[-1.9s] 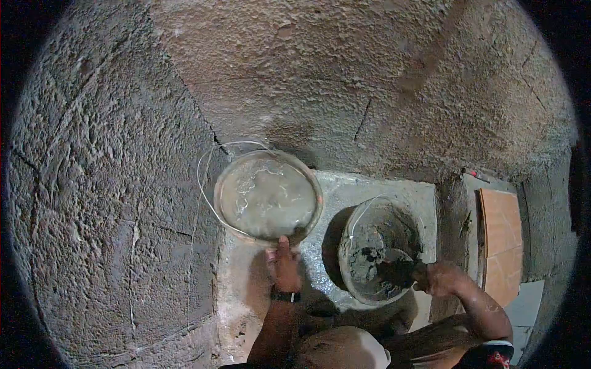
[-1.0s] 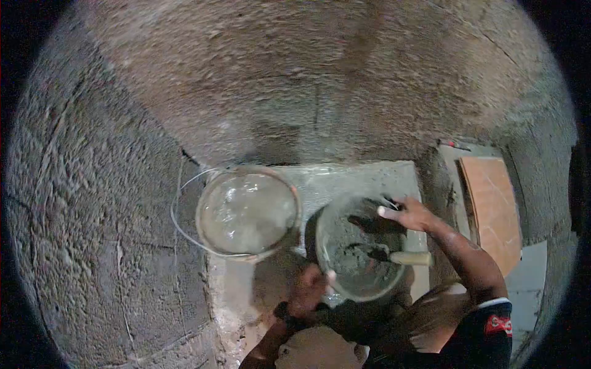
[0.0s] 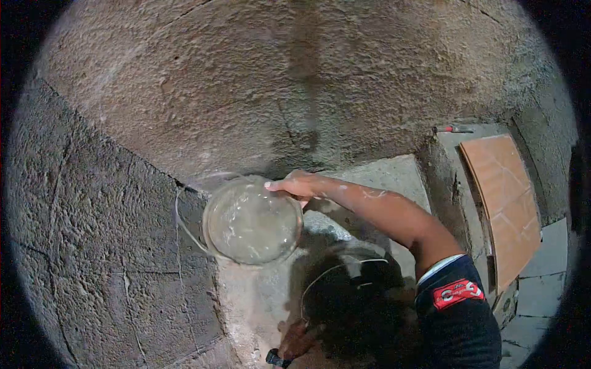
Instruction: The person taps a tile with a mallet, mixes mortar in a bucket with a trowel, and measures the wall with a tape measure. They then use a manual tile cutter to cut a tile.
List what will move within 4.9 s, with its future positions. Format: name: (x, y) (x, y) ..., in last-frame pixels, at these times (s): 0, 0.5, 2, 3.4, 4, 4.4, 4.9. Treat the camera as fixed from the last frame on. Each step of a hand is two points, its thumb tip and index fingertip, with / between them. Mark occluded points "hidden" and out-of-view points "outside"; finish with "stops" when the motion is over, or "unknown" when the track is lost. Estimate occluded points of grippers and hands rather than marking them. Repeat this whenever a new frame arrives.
bucket of muddy water: (252, 220) (357, 193) (401, 188) stops
mortar-coated bucket: (353, 300) (348, 292) (299, 221) (308, 225) (307, 229) (310, 235) (301, 216)
wooden-handled trowel: (388, 295) (388, 295) (327, 202) (344, 239) (343, 242) (335, 254) (297, 251)
left hand: (327, 332)/(325, 330) (319, 325)/(315, 327) (267, 220)/(263, 198) (286, 217)/(286, 192) (283, 222)/(284, 195) (287, 232)/(291, 205) (270, 223)/(267, 208)
right hand: (267, 185)/(276, 199) (398, 149)/(394, 166) (330, 239)/(334, 225) (348, 263)/(348, 260) (351, 268)/(354, 264) (347, 277)/(348, 270) (293, 276)/(295, 268)

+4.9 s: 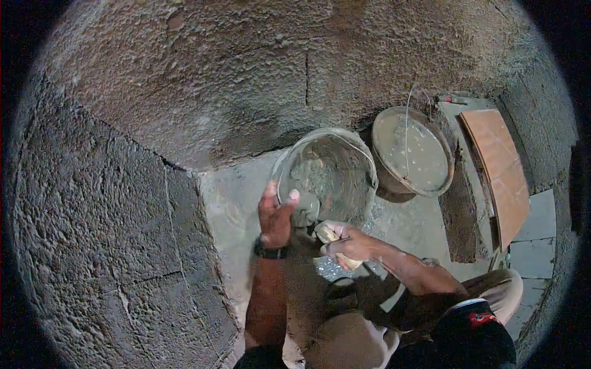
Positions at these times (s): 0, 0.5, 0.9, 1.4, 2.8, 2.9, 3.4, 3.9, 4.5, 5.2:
mortar-coated bucket: (325, 183) (301, 180) (300, 185) (306, 177) (325, 175) (325, 177) (328, 179) (329, 175) (333, 181) (332, 195)
wooden-handled trowel: (312, 224) (353, 203) (461, 200) (435, 218) (425, 239) (387, 220) (338, 208) (335, 217) (346, 187) (347, 219)
left hand: (295, 194)/(286, 177) (265, 195)/(245, 195) (267, 210)/(248, 202) (268, 197)/(253, 185) (298, 180)/(280, 170) (296, 179)/(280, 167) (313, 181)/(299, 164) (307, 169)/(299, 154) (325, 178)/(313, 167) (316, 219)/(301, 197)
right hand: (324, 252)/(323, 243) (371, 259)/(359, 234) (441, 240)/(456, 217) (427, 251)/(437, 235) (431, 265)/(434, 257) (409, 254)/(408, 237) (364, 220)/(360, 213) (353, 228)/(356, 225) (371, 213)/(370, 201) (380, 239)/(382, 233)

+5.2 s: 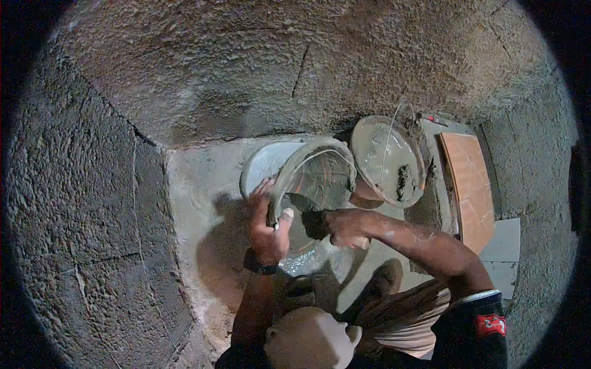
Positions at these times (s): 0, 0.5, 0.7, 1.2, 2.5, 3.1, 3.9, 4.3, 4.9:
mortar-coated bucket: (305, 191) (284, 176) (265, 172) (254, 168) (289, 178) (298, 202) (263, 178) (263, 169) (274, 167)
wooden-handled trowel: (312, 218) (282, 215) (264, 207) (286, 198) (357, 228) (295, 254) (304, 218) (425, 206) (396, 259)
left hand: (285, 213)/(273, 188) (247, 196)/(240, 184) (230, 195)/(222, 187) (207, 186)/(204, 184) (254, 192)/(235, 181) (261, 221)/(252, 201) (218, 215)/(212, 205) (218, 192)/(206, 188) (234, 179)/(218, 183)
right hand: (344, 241)/(346, 236) (302, 245)/(304, 244) (274, 241)/(278, 237) (306, 255)/(291, 234) (366, 257)/(371, 238) (310, 275)/(313, 276) (337, 239)/(318, 240) (406, 230)/(417, 219) (378, 287)/(389, 276)

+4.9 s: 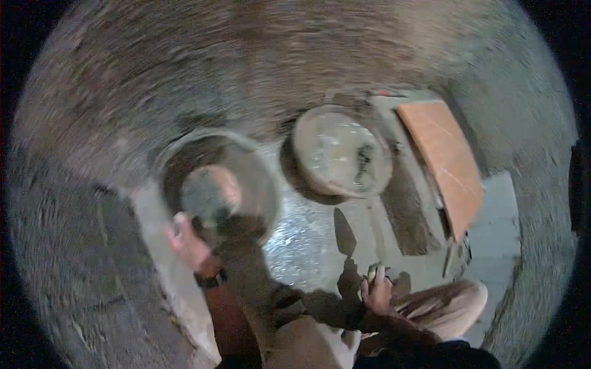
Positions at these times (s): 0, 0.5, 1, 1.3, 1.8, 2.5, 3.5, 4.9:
mortar-coated bucket: (217, 191) (225, 226) (228, 215) (211, 228) (214, 222) (221, 221) (224, 211) (218, 222)
wooden-handled trowel: (378, 251) (262, 219) (269, 211) (248, 229) (239, 193) (233, 203) (371, 203) (214, 224)
left hand: (179, 214)/(171, 219) (207, 247)/(183, 241) (206, 244)/(184, 242) (167, 225)/(159, 220) (178, 199)/(174, 193) (192, 194)/(189, 183) (181, 186)/(173, 180) (184, 211)/(176, 190)
right hand: (364, 283)/(374, 269) (301, 245)/(298, 225) (305, 236)/(307, 234) (278, 237)/(265, 220) (281, 212)/(281, 202) (257, 231)/(261, 224) (357, 258)/(355, 240) (222, 252)/(232, 256)

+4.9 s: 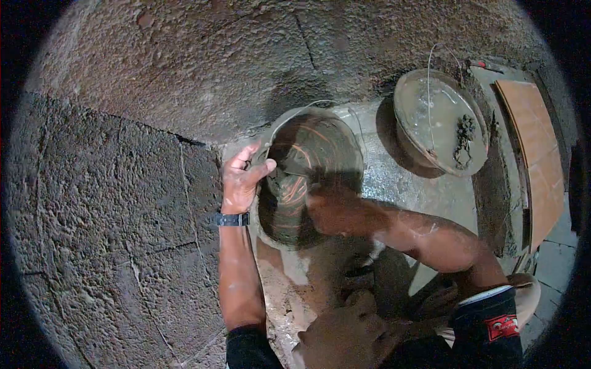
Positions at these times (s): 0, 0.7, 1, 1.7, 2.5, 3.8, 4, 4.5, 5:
mortar-coated bucket: (307, 177) (316, 177) (309, 176) (304, 179) (317, 190) (310, 182) stops
wooden-handled trowel: (303, 179) (308, 181) (310, 184) (301, 164) (309, 178) (317, 160) (310, 170) (313, 170) (310, 179)
left hand: (272, 162)/(265, 141) (276, 162)/(273, 139) (262, 158)/(261, 140) (266, 169)/(267, 145) (298, 191)/(295, 161) (265, 172)/(262, 149) (263, 178)/(262, 153) (266, 171)/(266, 147) (267, 167)/(265, 144)
right hand: (307, 208)/(316, 215) (330, 231)/(330, 225) (334, 224)/(328, 225) (335, 195)/(338, 193) (334, 194)/(337, 188) (339, 199)/(338, 191) (329, 212)/(327, 201) (331, 203)/(331, 199) (327, 212)/(327, 207)

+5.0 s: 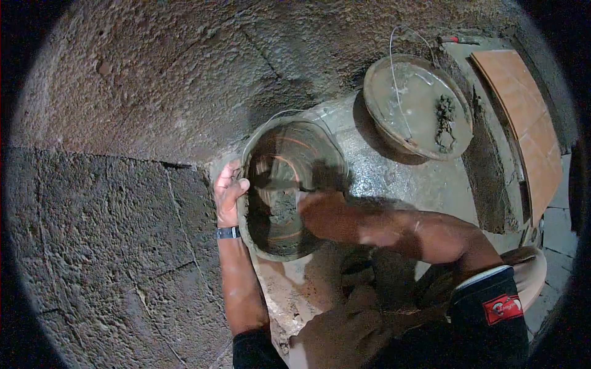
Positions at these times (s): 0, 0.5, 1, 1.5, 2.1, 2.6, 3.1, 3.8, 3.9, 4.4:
mortar-coated bucket: (293, 188) (292, 189) (302, 194) (299, 193) (304, 194) (304, 193) (298, 193) (302, 192) (299, 195) (289, 213)
wooden-handled trowel: (290, 186) (289, 177) (290, 182) (306, 201) (309, 208) (319, 195) (311, 199) (314, 202) (317, 203) (332, 217)
left hand: (244, 183)/(241, 160) (242, 187)/(239, 163) (259, 186)/(257, 159) (257, 180)/(254, 156) (265, 187)/(256, 162) (266, 186)/(257, 162) (257, 188)/(247, 168) (268, 191)/(256, 168) (266, 191)/(255, 169) (300, 237)/(287, 203)
right hand: (312, 216)/(312, 211) (303, 206)/(304, 200) (314, 207)/(316, 204) (338, 214)/(339, 209) (334, 224)/(326, 212) (340, 217)/(336, 211) (332, 215)/(332, 211) (339, 218)/(342, 220) (342, 224)/(343, 221) (360, 229)/(355, 227)

